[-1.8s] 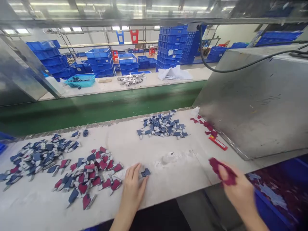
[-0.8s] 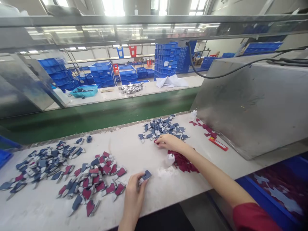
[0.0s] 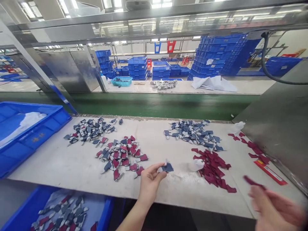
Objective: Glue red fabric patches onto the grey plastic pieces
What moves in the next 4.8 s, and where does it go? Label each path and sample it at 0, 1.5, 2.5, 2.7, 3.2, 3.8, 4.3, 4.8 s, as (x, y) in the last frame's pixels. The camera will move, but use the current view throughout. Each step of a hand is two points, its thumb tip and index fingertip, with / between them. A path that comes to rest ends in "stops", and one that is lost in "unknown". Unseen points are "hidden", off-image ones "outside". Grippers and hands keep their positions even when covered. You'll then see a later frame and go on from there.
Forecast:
grey plastic piece: (167, 168) (174, 177) (172, 173) (172, 174) (171, 170) (168, 172) (171, 174) (166, 179)
red fabric patch: (254, 183) (177, 182) (174, 178) (174, 179) (172, 175) (170, 172) (173, 173) (165, 176)
left hand: (174, 172)/(172, 163) (184, 183)/(181, 173) (183, 179)/(179, 172) (182, 180)/(179, 172) (177, 176)/(178, 169) (174, 176)/(176, 170) (181, 177)/(181, 171) (172, 173)/(174, 175)
right hand: (252, 181)/(258, 181) (188, 183)/(183, 172) (183, 176)/(178, 169) (183, 175)/(178, 169) (179, 172)/(177, 166) (178, 174)/(176, 174) (180, 175)/(183, 172) (173, 181)/(172, 181)

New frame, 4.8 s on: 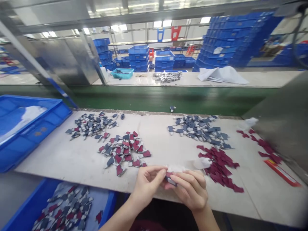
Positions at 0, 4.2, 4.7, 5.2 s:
translucent glue bottle: (201, 164) (201, 164) (201, 164) (202, 180)
grey plastic piece: hidden (170, 153) (144, 146) (165, 161)
left hand: (177, 172)/(178, 173) (172, 154)/(176, 151) (148, 146)/(151, 145) (171, 164)/(172, 160)

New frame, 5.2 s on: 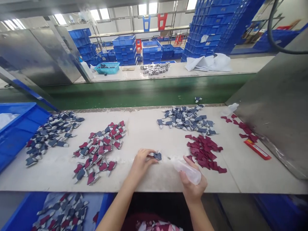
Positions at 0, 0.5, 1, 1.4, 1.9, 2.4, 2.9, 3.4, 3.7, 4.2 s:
translucent glue bottle: (189, 171) (179, 164) (177, 162) (182, 164) (180, 167) (174, 164) (173, 163) (179, 164) (182, 164) (174, 144)
left hand: (162, 158)/(163, 154) (161, 157)/(163, 155) (161, 157)/(162, 155) (161, 157)/(162, 155) (161, 157)/(162, 154) (162, 158)/(162, 154) (162, 157)/(162, 154) (161, 157)/(162, 155) (161, 157)/(162, 154) (155, 129)/(154, 121)
right hand: (184, 167)/(188, 159) (180, 159)/(180, 157) (179, 158)/(179, 156) (182, 159)/(182, 158) (179, 161)/(180, 159) (175, 160)/(175, 157) (174, 160)/(174, 157) (180, 158)/(179, 160) (185, 159)/(183, 160) (176, 147)/(185, 142)

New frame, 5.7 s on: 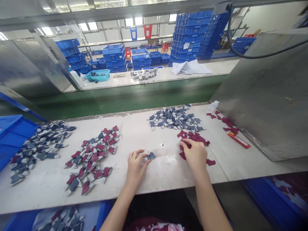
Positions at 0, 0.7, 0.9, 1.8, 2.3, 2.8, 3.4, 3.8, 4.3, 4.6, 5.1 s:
grey plastic piece: (150, 157) (157, 169) (158, 170) (161, 173) (161, 175) (161, 174) (159, 168) (158, 165) (158, 173) stops
red fabric patch: (183, 146) (159, 171) (160, 173) (162, 180) (163, 180) (163, 176) (162, 171) (157, 170) stops
left hand: (154, 158)/(155, 155) (159, 172)/(162, 164) (161, 174)/(163, 166) (166, 177)/(166, 170) (171, 179)/(168, 171) (170, 178)/(167, 171) (168, 173)/(164, 165) (162, 174)/(164, 163) (164, 176)/(165, 166) (164, 174)/(168, 168) (161, 173)/(160, 165)
right hand: (188, 140)/(188, 140) (166, 170)/(171, 173) (166, 171)/(170, 174) (172, 175)/(168, 174) (173, 176)/(169, 173) (172, 173)/(168, 171) (167, 171)/(164, 162) (168, 164)/(164, 161) (169, 170)/(167, 174) (172, 169)/(165, 176) (170, 173)/(168, 165)

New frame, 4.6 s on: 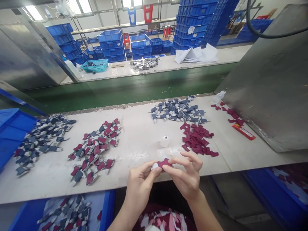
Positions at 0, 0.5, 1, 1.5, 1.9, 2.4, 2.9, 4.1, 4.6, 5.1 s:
translucent glue bottle: (165, 141) (165, 141) (165, 141) (165, 141) (165, 141) (165, 141) (165, 141) (178, 164) (173, 161) (176, 160)
grey plastic piece: (162, 165) (160, 163) (160, 164) (161, 163) (160, 160) (148, 158) (123, 147) stops
red fabric patch: (164, 164) (162, 162) (162, 163) (162, 163) (160, 164) (151, 160) hidden (123, 147) stops
grey plastic piece: (154, 117) (154, 117) (154, 117) (154, 117) (154, 117) (154, 117) (154, 117) (153, 154) stops
left hand: (168, 166)/(171, 160) (164, 165)/(163, 157) (163, 166)/(165, 159) (161, 166)/(165, 159) (167, 167)/(165, 157) (159, 160)/(156, 156) (133, 130)/(133, 122) (155, 154)/(154, 154) stops
right hand: (175, 161)/(169, 167) (174, 165)/(171, 157) (174, 162)/(168, 152) (168, 166)/(166, 155) (171, 160)/(164, 155) (158, 159)/(155, 155) (164, 150)/(164, 143) (174, 159)/(176, 155) (172, 156)/(172, 153) (173, 154)/(174, 152)

